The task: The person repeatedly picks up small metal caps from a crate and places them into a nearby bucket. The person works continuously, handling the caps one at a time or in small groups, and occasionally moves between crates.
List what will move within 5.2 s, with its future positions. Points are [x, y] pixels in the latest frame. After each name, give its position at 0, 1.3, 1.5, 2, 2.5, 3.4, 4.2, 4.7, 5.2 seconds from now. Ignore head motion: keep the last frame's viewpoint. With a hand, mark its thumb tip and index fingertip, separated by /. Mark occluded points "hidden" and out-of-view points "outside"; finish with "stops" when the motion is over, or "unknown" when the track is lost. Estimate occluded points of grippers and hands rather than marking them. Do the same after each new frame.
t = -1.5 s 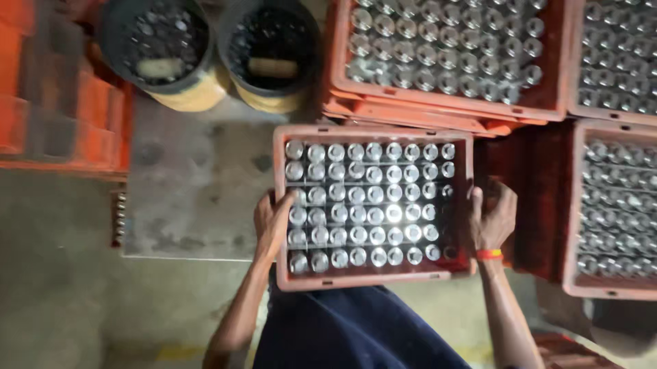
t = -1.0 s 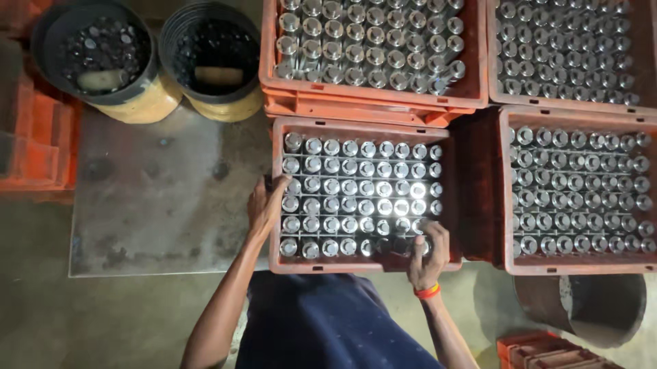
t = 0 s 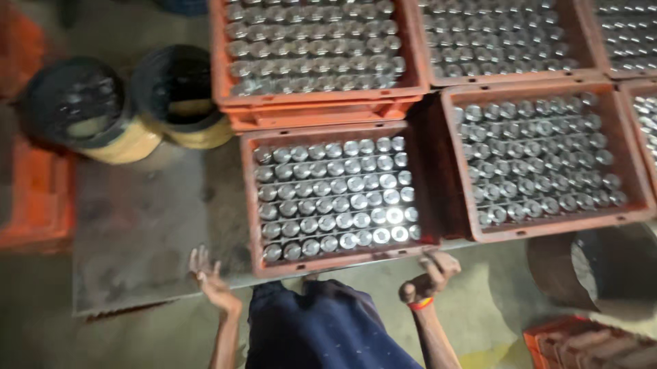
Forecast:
left hand: [215, 261]/[204, 241] outside outside outside outside outside outside outside [279, 367]/[281, 367]
right hand: [403, 279]/[419, 253] outside/[192, 355] [185, 314]/[184, 295] [274, 351]/[267, 332] [318, 312]/[312, 314] [316, 310]/[310, 306] [322, 303]/[318, 301] [322, 295]/[318, 293] [305, 304]/[301, 300]

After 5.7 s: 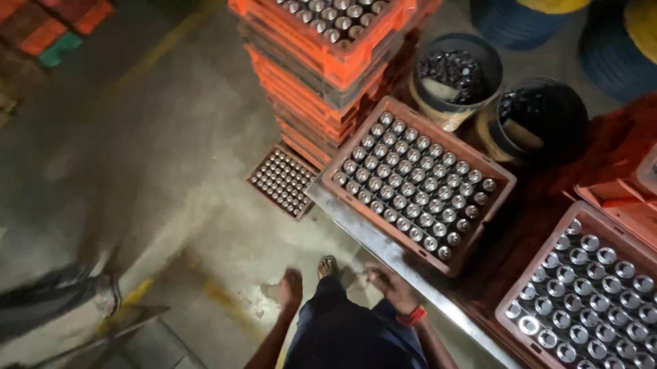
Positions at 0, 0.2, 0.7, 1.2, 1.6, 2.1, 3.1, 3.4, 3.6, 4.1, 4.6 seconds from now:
handful of small dark caps: hidden hidden hidden hidden [535, 123] [537, 135] [569, 150] [471, 200] [417, 222] [463, 246] [420, 248]
left hand: [301, 262]/[300, 262] [322, 200]/[318, 195] [351, 165]/[333, 153] [347, 168]/[328, 155] [344, 163]/[329, 151] [340, 166]/[324, 162] [352, 178]/[343, 174] [357, 187]/[345, 185] [359, 185]/[347, 179] [352, 170]/[335, 172] [347, 159]/[330, 162]
right hand: [369, 276]/[364, 264] [414, 223]/[413, 215] [545, 101]/[558, 104] [517, 111]/[540, 111] [531, 98]/[527, 106] [565, 112]/[558, 105] [580, 125]/[567, 129] [490, 182]/[480, 187] [435, 208]/[424, 209] [464, 230]/[459, 233] [416, 233]/[420, 233]

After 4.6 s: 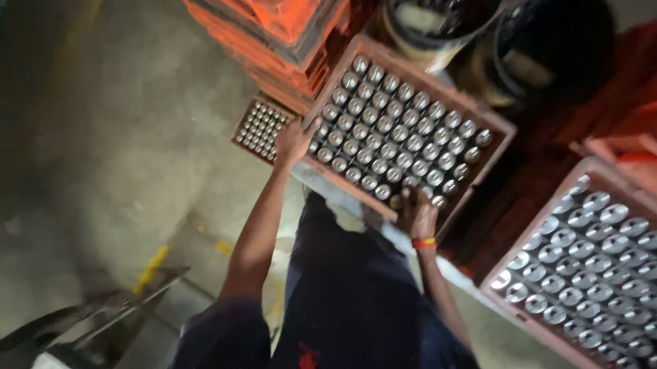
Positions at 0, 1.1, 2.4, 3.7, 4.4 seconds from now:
handful of small dark caps: [413, 205] [443, 219] [379, 187] [363, 188] [375, 203]
left hand: [323, 117]/[307, 120] [323, 137]/[311, 126] [384, 172]/[395, 177] [367, 172]/[371, 179] [386, 185]/[391, 196]
right hand: [407, 190]/[412, 189] [439, 198]/[432, 206] [457, 162]/[466, 155] [469, 171]/[470, 167] [416, 203]/[418, 198]

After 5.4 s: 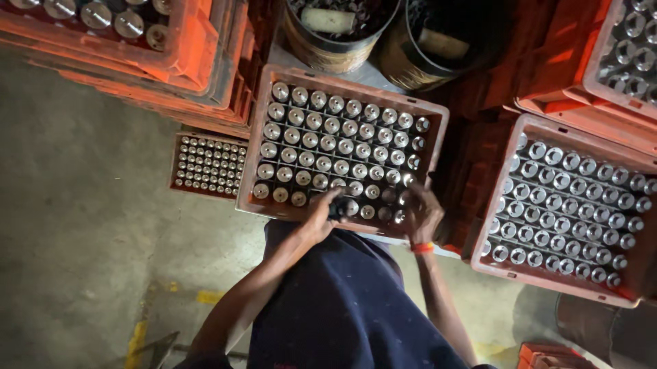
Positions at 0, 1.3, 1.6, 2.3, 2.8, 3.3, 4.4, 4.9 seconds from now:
handful of small dark caps: [338, 208] [344, 206] [363, 208] [349, 209] [353, 213] [347, 207] [360, 216] [338, 204]
left hand: [342, 191]/[348, 191] [348, 189]/[354, 192] [370, 199]/[369, 198] [356, 190]/[363, 193] [359, 195]/[367, 198] [354, 189]/[360, 196] [365, 205]/[371, 200] [340, 183]/[346, 189]
right hand: [403, 193]/[407, 185] [402, 199]/[403, 190] [386, 211]/[389, 199] [401, 220]/[399, 212] [390, 216]/[392, 208] [384, 216]/[386, 203] [376, 209]/[373, 202] [395, 179]/[391, 173]

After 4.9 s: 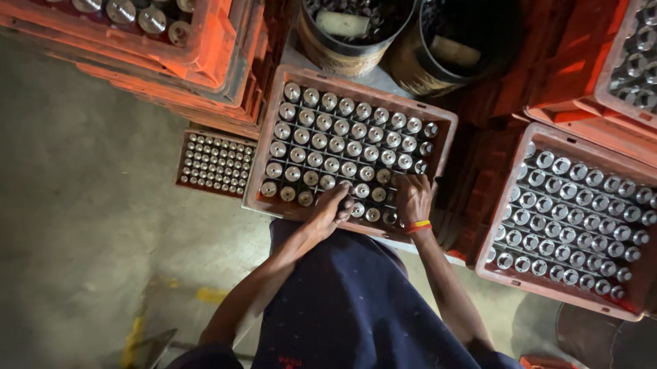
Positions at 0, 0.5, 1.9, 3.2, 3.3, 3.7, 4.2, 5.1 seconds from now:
handful of small dark caps: [343, 206] [354, 217] [336, 202] [336, 199] [342, 202] [323, 205] hidden hidden
left hand: [345, 185]/[351, 192] [359, 201]/[364, 212] [336, 182]/[342, 186] [339, 188]/[346, 174] [345, 192]/[351, 180] [327, 190]/[334, 190] [303, 188]/[310, 189] [291, 168]/[299, 164]
right hand: [400, 184]/[397, 178] [379, 207]/[377, 200] [408, 142]/[409, 140] [392, 153]/[392, 144] [361, 182]/[359, 173] [401, 123]/[404, 118] [442, 98]/[443, 91] outside/[467, 8]

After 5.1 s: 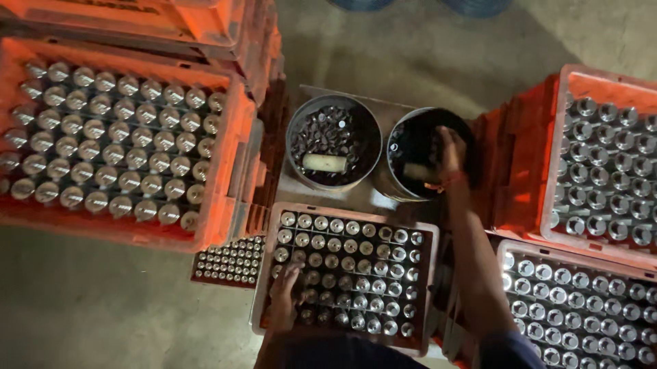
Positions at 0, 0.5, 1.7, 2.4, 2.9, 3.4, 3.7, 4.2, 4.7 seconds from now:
handful of small dark caps: [438, 151] [389, 235] [335, 293] [334, 299] [340, 297] [333, 307] [338, 309] [352, 322] [342, 311]
left hand: [295, 273]/[302, 266] [329, 256]/[348, 255] [328, 276]/[337, 284] [330, 283]/[341, 287] [345, 287]/[350, 280] [331, 289]/[339, 289] [339, 288]/[348, 289] [354, 301]/[364, 302] [346, 297]/[355, 285]
right hand: [440, 118]/[433, 123] [397, 206]/[391, 222] [385, 243]/[386, 233] [395, 259]/[394, 253] [380, 278]/[382, 264] [388, 282]/[386, 273] [383, 279]/[384, 269] [385, 303]/[383, 294] [383, 302]/[381, 282]

